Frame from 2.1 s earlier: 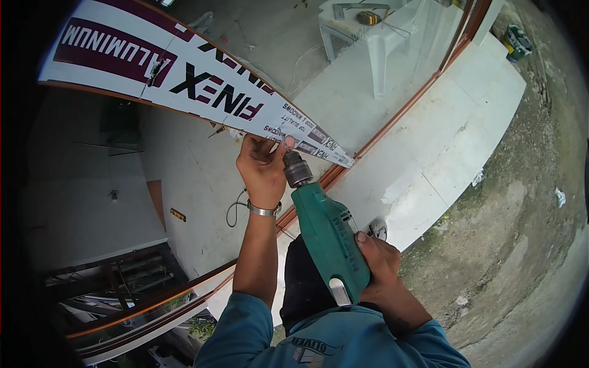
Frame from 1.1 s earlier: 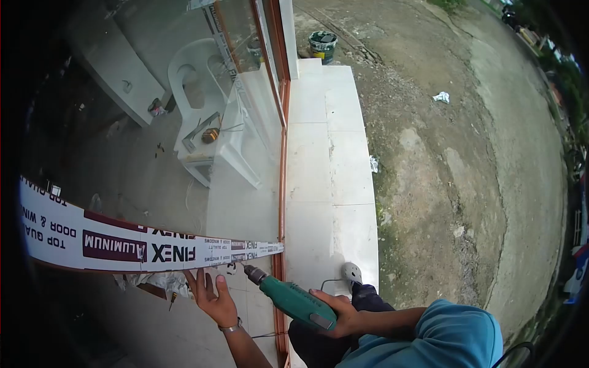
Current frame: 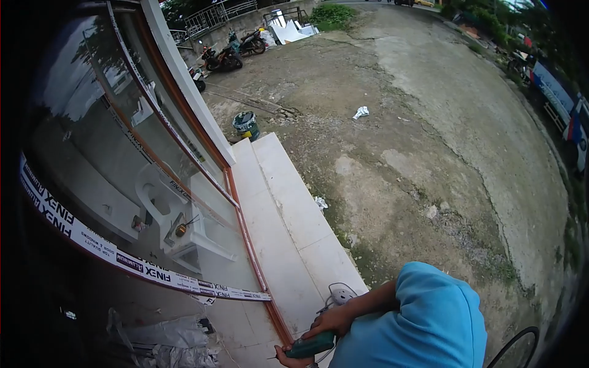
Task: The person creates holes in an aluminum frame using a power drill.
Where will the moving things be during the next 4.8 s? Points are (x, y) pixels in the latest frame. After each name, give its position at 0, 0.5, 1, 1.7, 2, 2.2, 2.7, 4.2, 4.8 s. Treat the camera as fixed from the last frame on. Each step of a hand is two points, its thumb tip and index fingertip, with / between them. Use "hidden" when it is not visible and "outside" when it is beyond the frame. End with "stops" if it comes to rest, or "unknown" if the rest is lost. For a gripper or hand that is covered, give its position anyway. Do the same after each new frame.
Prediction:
green corded power drill: (310, 346) outside (309, 365) (244, 286) (222, 273) stops
left hand: (274, 347)/(288, 348) outside outside (204, 282)/(219, 286) (192, 265)/(202, 269) (191, 269)/(200, 273) (182, 284)/(184, 299) (130, 262)/(130, 271) (131, 263)/(133, 272)

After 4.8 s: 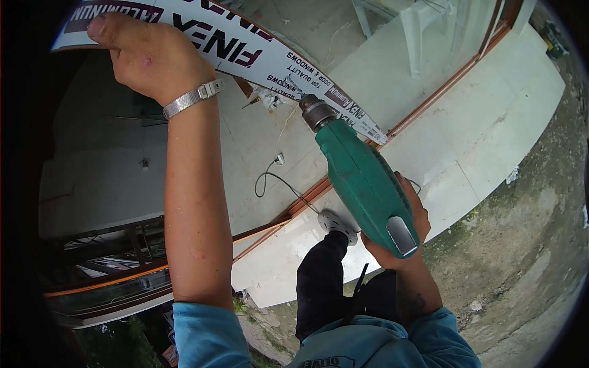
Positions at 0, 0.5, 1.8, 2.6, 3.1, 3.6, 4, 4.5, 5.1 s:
green corded power drill: (364, 182) (350, 195) (318, 207) (410, 55) (407, 117) (355, 193) (355, 190) (359, 188) (360, 187)
left hand: (92, 32)/(146, 17) (84, 32)/(149, 12) (103, 16)/(151, 17) (105, 18)/(145, 16) (98, 24)/(150, 13) (83, 34)/(149, 11) (88, 32)/(149, 16) stops
right hand: (364, 227)/(399, 175) (368, 243)/(384, 177) (363, 256)/(319, 210) (471, 113)/(418, 66) (427, 191)/(415, 113) (353, 245)/(389, 186) (357, 247)/(390, 182) stops

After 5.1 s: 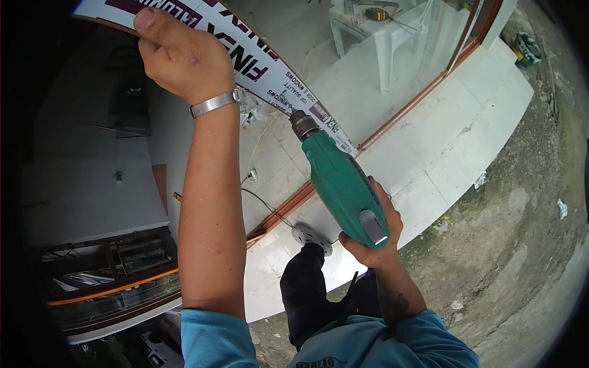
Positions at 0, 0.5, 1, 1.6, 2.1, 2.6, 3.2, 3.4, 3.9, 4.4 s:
green corded power drill: (343, 186) (341, 186) (330, 182) (372, 97) (383, 100) (388, 106) (321, 178) (327, 176) (381, 271) (301, 298)
left hand: (139, 15)/(179, 22) (141, 21)/(177, 22) (143, 20)/(175, 19) (145, 18)/(172, 14) (145, 16)/(180, 14) (150, 10)/(176, 9) (146, 7)/(183, 11) (142, 3)/(178, 14) (276, 199)/(283, 197) (260, 264)/(300, 260)
right hand: (343, 238)/(368, 178) (341, 232)/(367, 178) (335, 225)/(358, 172) (416, 148)/(396, 95) (423, 148)/(406, 95) (426, 156)/(400, 96) (327, 224)/(349, 168) (334, 227)/(356, 169) (379, 307)/(390, 273) (328, 323)/(313, 292)

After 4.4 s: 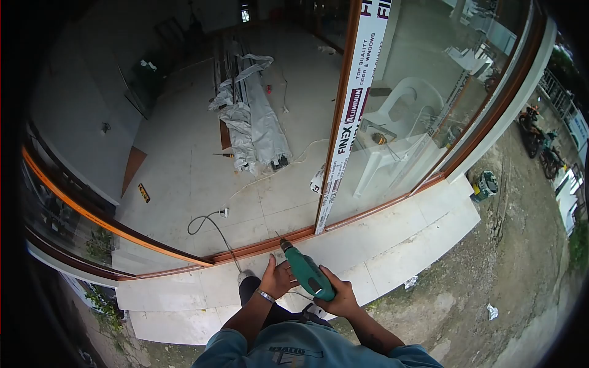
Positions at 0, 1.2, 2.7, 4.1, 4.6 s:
green corded power drill: (308, 273) (211, 189) (199, 229) (236, 164) (262, 175)
left hand: (272, 253)/(299, 261) (224, 159)/(225, 178) (312, 113)/(321, 126) (270, 165)/(252, 179) (290, 160)/(277, 173)
right hand: (317, 299)/(322, 266) (191, 215)/(220, 192) (195, 216)/(195, 232) (216, 145)/(229, 162) (129, 231)/(126, 234)

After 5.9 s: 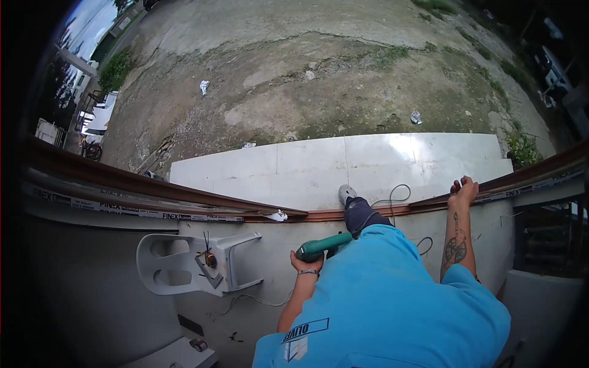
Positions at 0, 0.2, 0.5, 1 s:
green corded power drill: (323, 247) (322, 240) (311, 243) (310, 184)
left hand: (289, 252)/(306, 241) (287, 243)/(303, 234) (282, 239)/(299, 232) (285, 200)/(298, 186)
right hand: (465, 177)/(473, 181) (368, 187)/(368, 178) (330, 258)/(304, 232) (330, 184)/(304, 175)

